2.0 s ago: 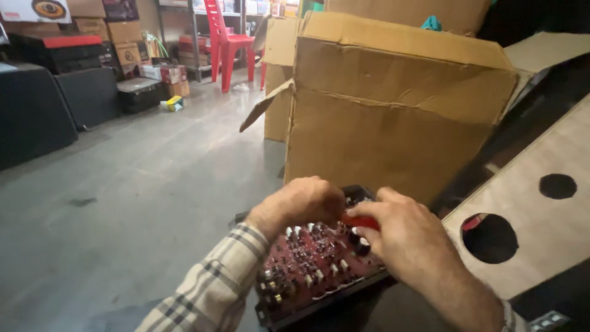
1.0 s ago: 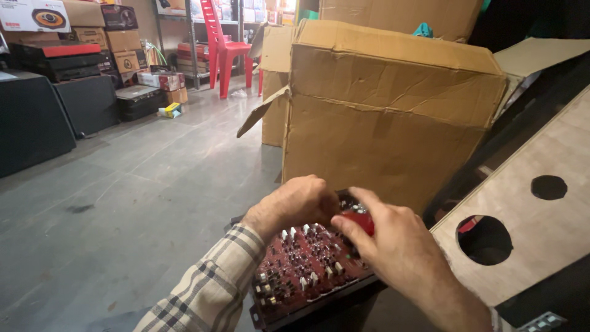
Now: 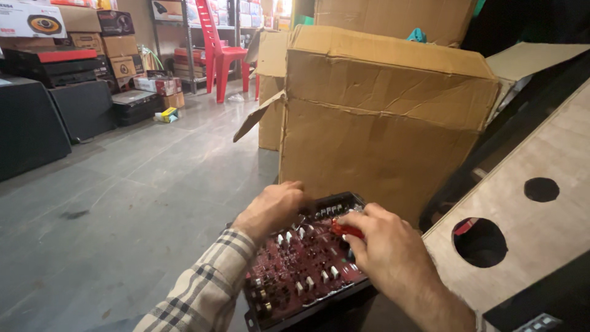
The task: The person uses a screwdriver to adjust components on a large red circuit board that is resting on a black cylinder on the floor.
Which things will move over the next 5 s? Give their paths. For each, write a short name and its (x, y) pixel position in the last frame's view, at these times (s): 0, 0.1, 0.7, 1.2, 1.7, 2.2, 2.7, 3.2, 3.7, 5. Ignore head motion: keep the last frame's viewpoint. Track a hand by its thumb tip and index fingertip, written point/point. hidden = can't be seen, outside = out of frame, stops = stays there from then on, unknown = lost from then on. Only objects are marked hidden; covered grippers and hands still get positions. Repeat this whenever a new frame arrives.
red-handled screwdriver: (343, 229) (344, 230) (347, 225) (345, 224) (359, 204) (320, 237) (315, 243) (315, 265) (317, 265) (325, 258)
black amplifier chassis with red circuit board: (304, 258) (305, 258) (305, 257) (305, 257) (305, 257) (305, 257) (305, 257) (317, 255) (315, 253) (313, 261)
small metal clamp: hidden hidden hidden (143, 253) outside hidden hidden hidden hidden hidden
left hand: (301, 211)/(316, 209) (297, 214)/(314, 211) (296, 216)/(294, 215) (149, 251)/(136, 256) outside (115, 329)/(110, 323) (266, 219)/(265, 201) (271, 232)/(267, 219) (272, 233)/(268, 218) (275, 231)/(263, 222)
right hand: (344, 237)/(340, 220) (347, 238)/(341, 219) (349, 230)/(346, 212) (358, 228)/(355, 213) (378, 215)/(373, 194) (329, 250)/(330, 229) (322, 256)/(322, 234) (323, 284)/(325, 261) (325, 283)/(329, 262) (334, 272)/(332, 249)

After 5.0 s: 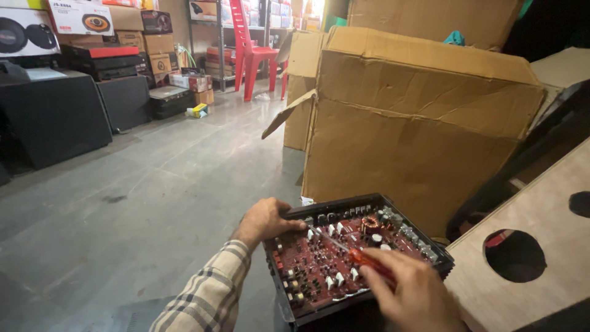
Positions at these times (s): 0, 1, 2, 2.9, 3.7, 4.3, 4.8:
red-handled screwdriver: (357, 255) (356, 248) (360, 245) (349, 238) (334, 247) (343, 232) (350, 231)
black amplifier chassis with red circuit board: (348, 256) (334, 254) (334, 248) (332, 253) (340, 250) (340, 247) (364, 243)
left hand: (303, 226)/(291, 217) (305, 229)/(294, 217) (302, 228)/(293, 217) (303, 231)/(293, 221) (309, 237)/(329, 213) (316, 228)/(318, 226) (318, 227)/(319, 220)
right hand: (366, 270)/(364, 247) (352, 241)/(354, 254) (355, 235)/(355, 248) (352, 239)/(372, 240) (347, 274)/(343, 260) (345, 250)/(343, 242) (350, 242)/(351, 235)

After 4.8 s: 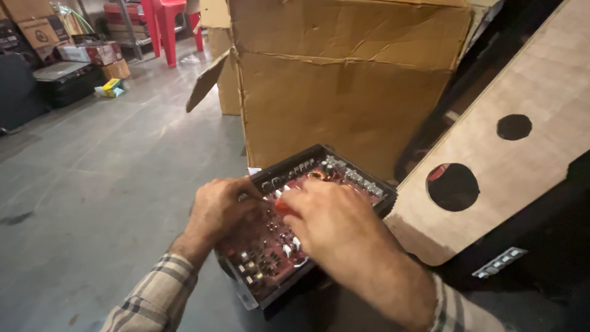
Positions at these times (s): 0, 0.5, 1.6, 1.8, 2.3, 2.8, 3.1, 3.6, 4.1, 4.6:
red-handled screwdriver: (284, 206) (290, 212) (287, 213) (284, 219) (291, 210) (282, 212) (279, 215) (293, 219) (297, 218) (331, 194)
small metal clamp: hidden hidden hidden hidden hidden hidden hidden (252, 196) (201, 182) (155, 170)
left hand: (257, 204)/(257, 195) (260, 204)/(258, 198) (259, 207)/(253, 202) (260, 209)/(252, 204) (259, 210)/(252, 203) (255, 208)/(249, 200) (256, 208)/(259, 203) (249, 210)/(261, 194) (245, 192)/(243, 194) (144, 185)/(138, 185)
right hand: (285, 219)/(287, 209) (281, 213)/(303, 221) (272, 219)/(302, 206) (277, 221)/(296, 221) (282, 214)/(310, 218) (291, 231)/(279, 218) (295, 228)/(276, 216) (291, 221)/(304, 221) (297, 219)/(303, 210) (330, 193)/(337, 183)

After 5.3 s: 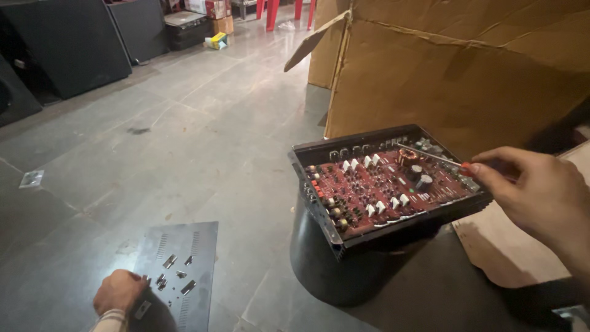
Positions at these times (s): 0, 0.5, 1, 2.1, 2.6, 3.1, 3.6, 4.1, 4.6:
red-handled screwdriver: (468, 169) (484, 140) (498, 114) (439, 110) (555, 55) (580, 38) (538, 34) (491, 47) (500, 161)
black amplifier chassis with red circuit board: (380, 184) (380, 184) (380, 184) (380, 184) (399, 159) (404, 70) (404, 70) (404, 70) (395, 134)
small metal clamp: (147, 281) (177, 241) stops
left hand: (147, 279)/(139, 279) (167, 211)/(164, 201) (316, 111)/(314, 105) (360, 179)/(375, 167) (334, 187)/(316, 178) (403, 141)/(402, 124) (431, 139)/(430, 132) (386, 104)/(376, 87) (425, 122)/(411, 106)
right hand: (473, 169)/(480, 165) (505, 142)/(526, 133) (530, 95)/(582, 63) (455, 96)/(482, 37) (581, 38)/outside outside (564, 20)/outside (503, 36)/(532, 10) (515, 164)/(519, 153)

